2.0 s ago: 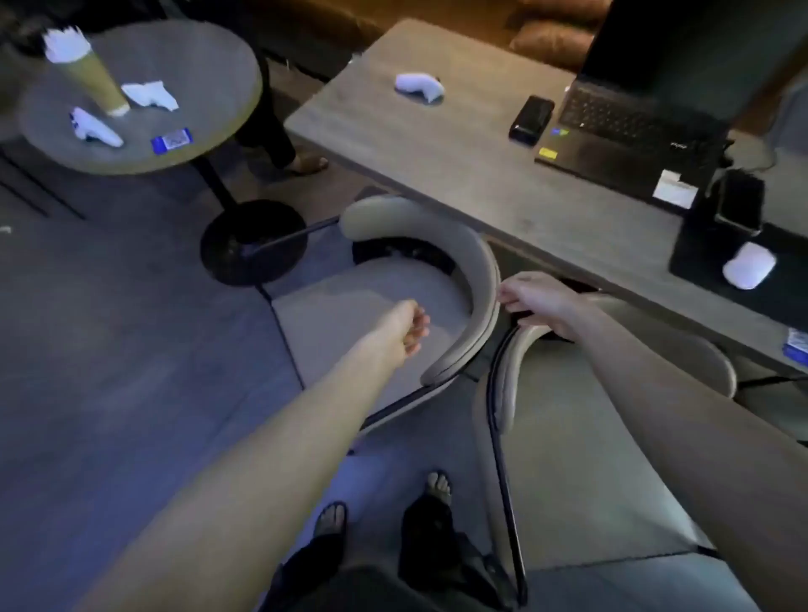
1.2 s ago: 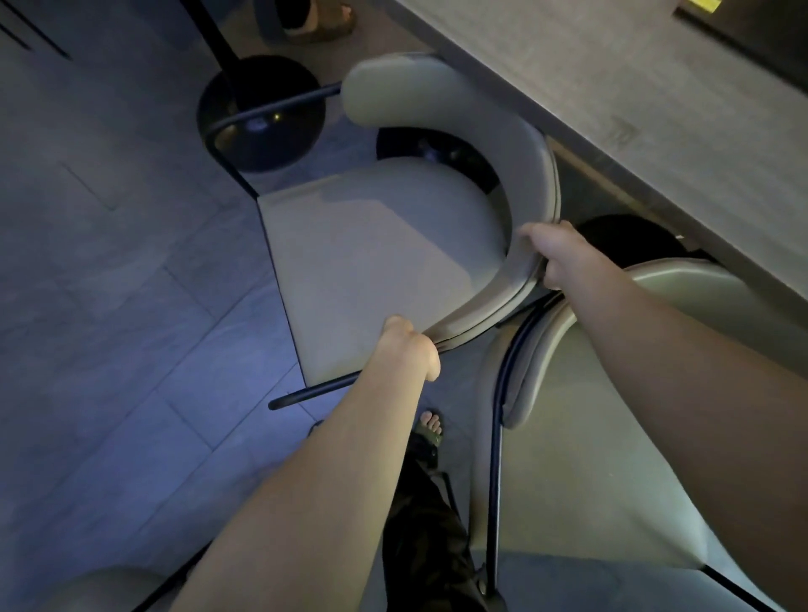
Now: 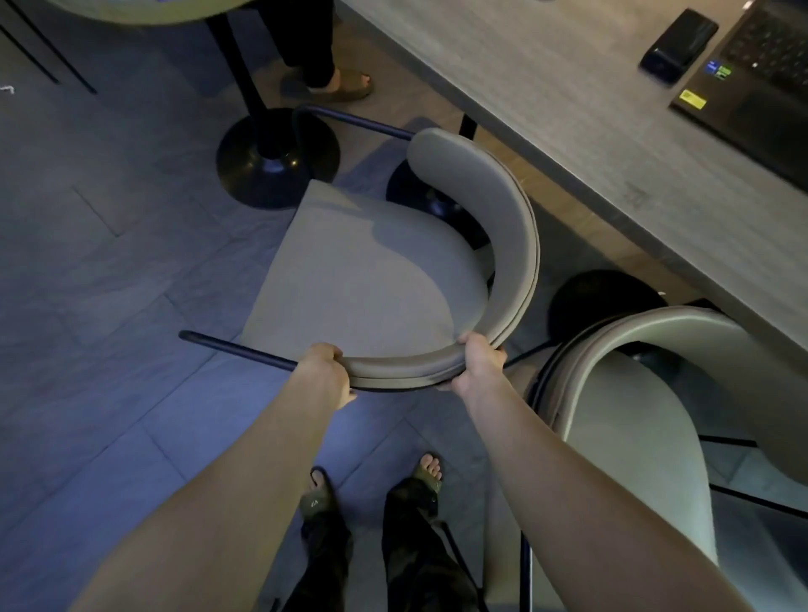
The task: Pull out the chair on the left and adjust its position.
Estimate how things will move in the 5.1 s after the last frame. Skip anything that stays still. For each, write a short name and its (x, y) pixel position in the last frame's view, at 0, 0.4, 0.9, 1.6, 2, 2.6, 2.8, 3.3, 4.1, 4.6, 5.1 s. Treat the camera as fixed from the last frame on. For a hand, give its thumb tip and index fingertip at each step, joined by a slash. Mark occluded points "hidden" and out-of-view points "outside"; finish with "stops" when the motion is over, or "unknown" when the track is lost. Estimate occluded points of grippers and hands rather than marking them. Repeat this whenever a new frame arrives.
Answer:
beige chair with black frame: (379, 284) (377, 282) (380, 288) (364, 295) (354, 288) (357, 288) (356, 291) (371, 297) (359, 285) (356, 286) (358, 274)
left hand: (352, 354)/(345, 359) (370, 333)/(386, 363) (364, 357)/(360, 370) (289, 346)/(284, 350) (261, 300)/(252, 326) (312, 357)/(315, 362) (299, 361)/(298, 365) (256, 326)/(257, 317) (274, 314)/(281, 348) (254, 322)/(257, 329) (227, 246)/(228, 267)
right hand: (457, 342)/(475, 340) (509, 245)/(515, 264) (504, 247)/(514, 240) (480, 339)/(488, 336) (457, 320)/(466, 334) (468, 251)/(488, 260) (474, 272)/(488, 277) (475, 335)/(475, 333) (466, 292)/(481, 299) (448, 330)/(462, 322) (415, 328)/(442, 333)

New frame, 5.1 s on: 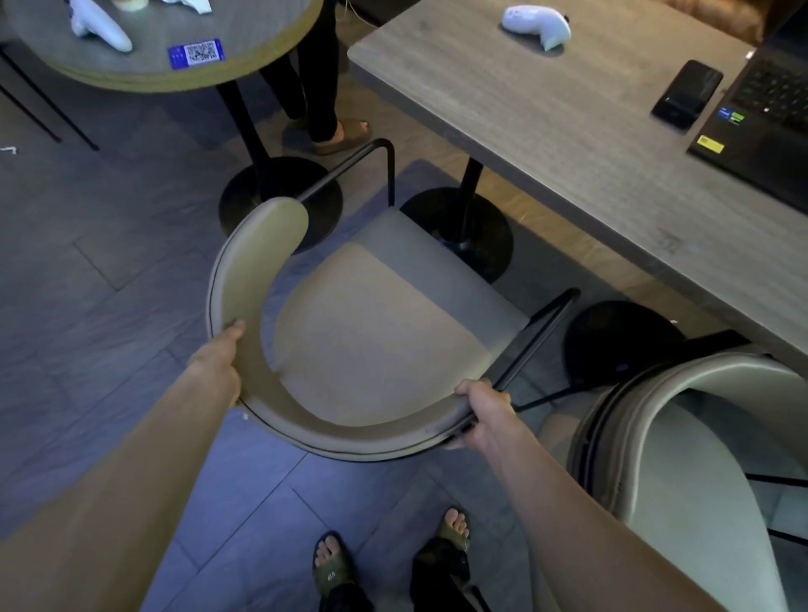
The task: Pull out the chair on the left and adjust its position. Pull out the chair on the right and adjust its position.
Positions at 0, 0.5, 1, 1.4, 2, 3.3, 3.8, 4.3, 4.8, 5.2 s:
beige chair with black frame: (383, 331) (393, 320) (403, 331) stops
beige chair with black frame: (675, 517) (675, 517) (675, 517) (675, 517) (697, 547) (655, 610) outside outside outside outside
left hand: (250, 315)/(249, 334) (273, 334)/(265, 352) (286, 349)/(272, 368) (317, 328)/(280, 324) (704, 429)/(633, 393) (606, 566)/(552, 526) outside/(570, 587) (716, 519)/(687, 456) (753, 499)/(715, 457) (691, 476)/(643, 441)
right hand: (453, 392)/(478, 392) (475, 378)/(499, 381) (487, 387)/(514, 394) (625, 410)/(611, 407) (696, 514)/(667, 514) (594, 572)/(559, 596) outside outside outside outside

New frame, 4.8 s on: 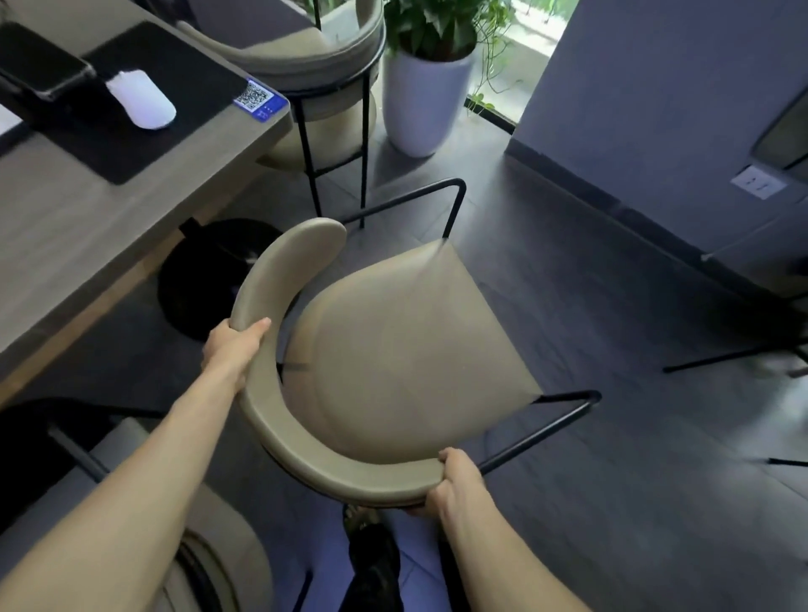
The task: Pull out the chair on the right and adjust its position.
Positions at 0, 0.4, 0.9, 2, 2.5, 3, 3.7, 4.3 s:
beige chair with black frame: (398, 357) (392, 364) (359, 376) (355, 371) (365, 379) (347, 379) (337, 380) (328, 384)
left hand: (268, 317)/(244, 326) (248, 367)/(229, 389) (222, 460)/(222, 490) (214, 358)/(198, 374) (222, 427)/(209, 450) (235, 480)/(234, 509) (248, 481)/(237, 506) (230, 489)/(224, 516)
right hand: (426, 458)/(429, 457) (465, 449)/(476, 448) (463, 400)/(472, 399) (466, 409)/(480, 400) (478, 359)/(482, 350) (435, 303)/(438, 303) (428, 300)/(427, 294) (396, 300)/(408, 260)

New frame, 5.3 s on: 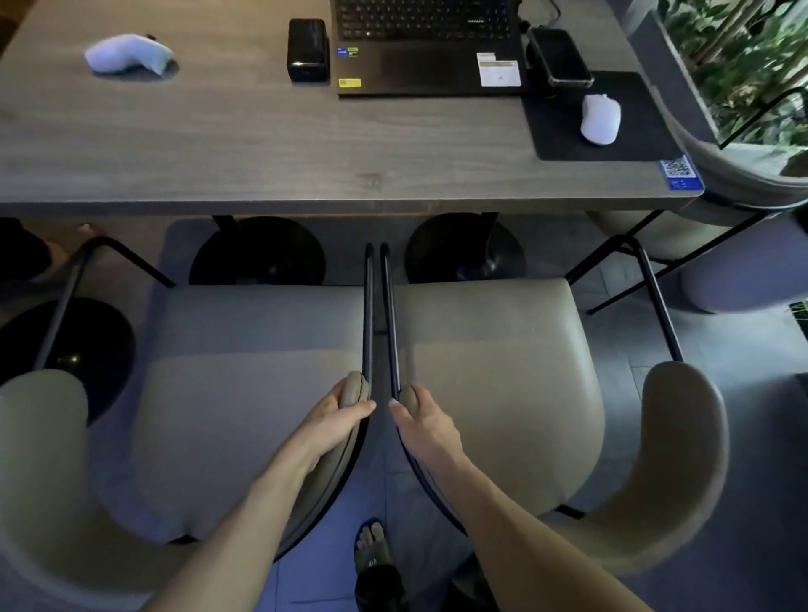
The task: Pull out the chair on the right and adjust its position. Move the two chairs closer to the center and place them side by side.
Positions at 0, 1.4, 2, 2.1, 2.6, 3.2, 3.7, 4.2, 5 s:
beige chair with black frame: (252, 404) (266, 404) (267, 402) (268, 402) (252, 370) (252, 370) (252, 370) hidden hidden
beige chair with black frame: (499, 391) (502, 387) (503, 388) (501, 388) (480, 370) stops
beige chair with black frame: (720, 189) (720, 189) (720, 189) (720, 189) (720, 189) (720, 189) (720, 189) (720, 189) (709, 147)
left hand: (376, 399)/(358, 372) (400, 386)/(380, 368) (404, 384)/(386, 376) (402, 386)/(384, 391) (414, 402)/(419, 416) (805, 328)/outside outside (771, 128)/(772, 138) (688, 104)/(652, 136)
right hand: (393, 397)/(411, 380) (406, 389)/(420, 374) (404, 393)/(419, 378) (406, 390)/(424, 382) (619, 392)/(599, 396) outside outside outside outside/(806, 177)

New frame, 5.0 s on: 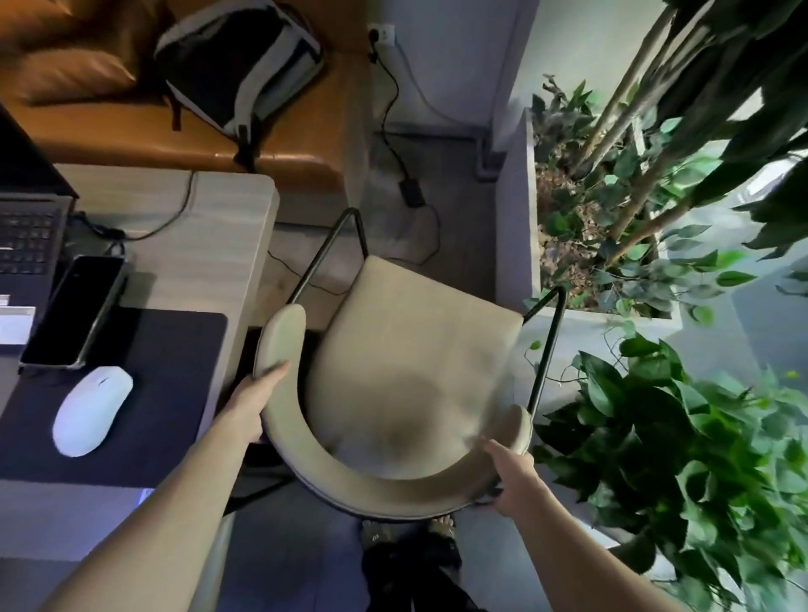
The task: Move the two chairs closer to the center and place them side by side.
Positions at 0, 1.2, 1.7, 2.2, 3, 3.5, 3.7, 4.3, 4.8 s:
beige chair with black frame: (407, 372) (427, 386) (442, 367) (441, 365) (430, 384) (417, 388) (412, 387) (404, 388) (404, 383)
left hand: (293, 360)/(278, 379) (341, 455)/(331, 464) (405, 450)/(379, 465) (348, 365)/(314, 384) (356, 439)/(358, 458) (351, 474)/(353, 486) (307, 446)/(312, 452) (286, 449)/(287, 447) (315, 480)/(314, 477)
right hand: (472, 439)/(498, 449) (538, 396)/(541, 391) (553, 347)/(556, 346) (550, 348)/(568, 349) (550, 324)/(551, 311) (516, 296)/(524, 295) (536, 331)/(545, 325) (547, 360)/(553, 357) (528, 317)/(536, 315)

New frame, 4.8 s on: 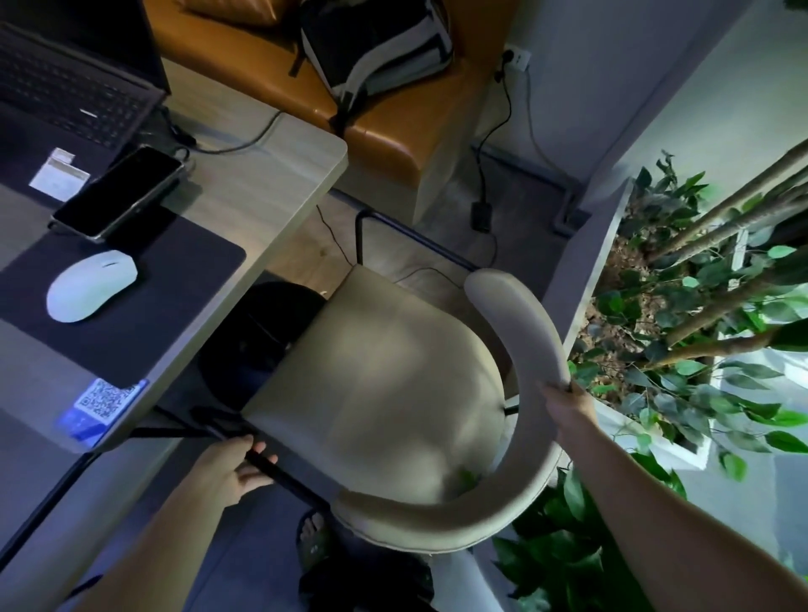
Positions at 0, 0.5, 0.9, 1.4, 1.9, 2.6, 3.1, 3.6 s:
beige chair with black frame: (385, 391) (399, 398) (384, 402) (370, 389) (373, 383) (340, 374) (340, 376) (347, 383)
left hand: (257, 444)/(259, 441) (267, 436)/(245, 434) (248, 417)/(246, 422) (247, 442)/(258, 437) (256, 439)/(264, 441) (226, 422)/(241, 428) (243, 441)/(248, 436) (257, 449)/(259, 449)
right hand: (537, 382)/(546, 384) (538, 442)/(546, 443) (464, 471)/(491, 491) (452, 505)/(475, 506) (462, 490)/(484, 486) (421, 458)/(446, 479) (425, 482)/(445, 483) (440, 491)/(452, 493)

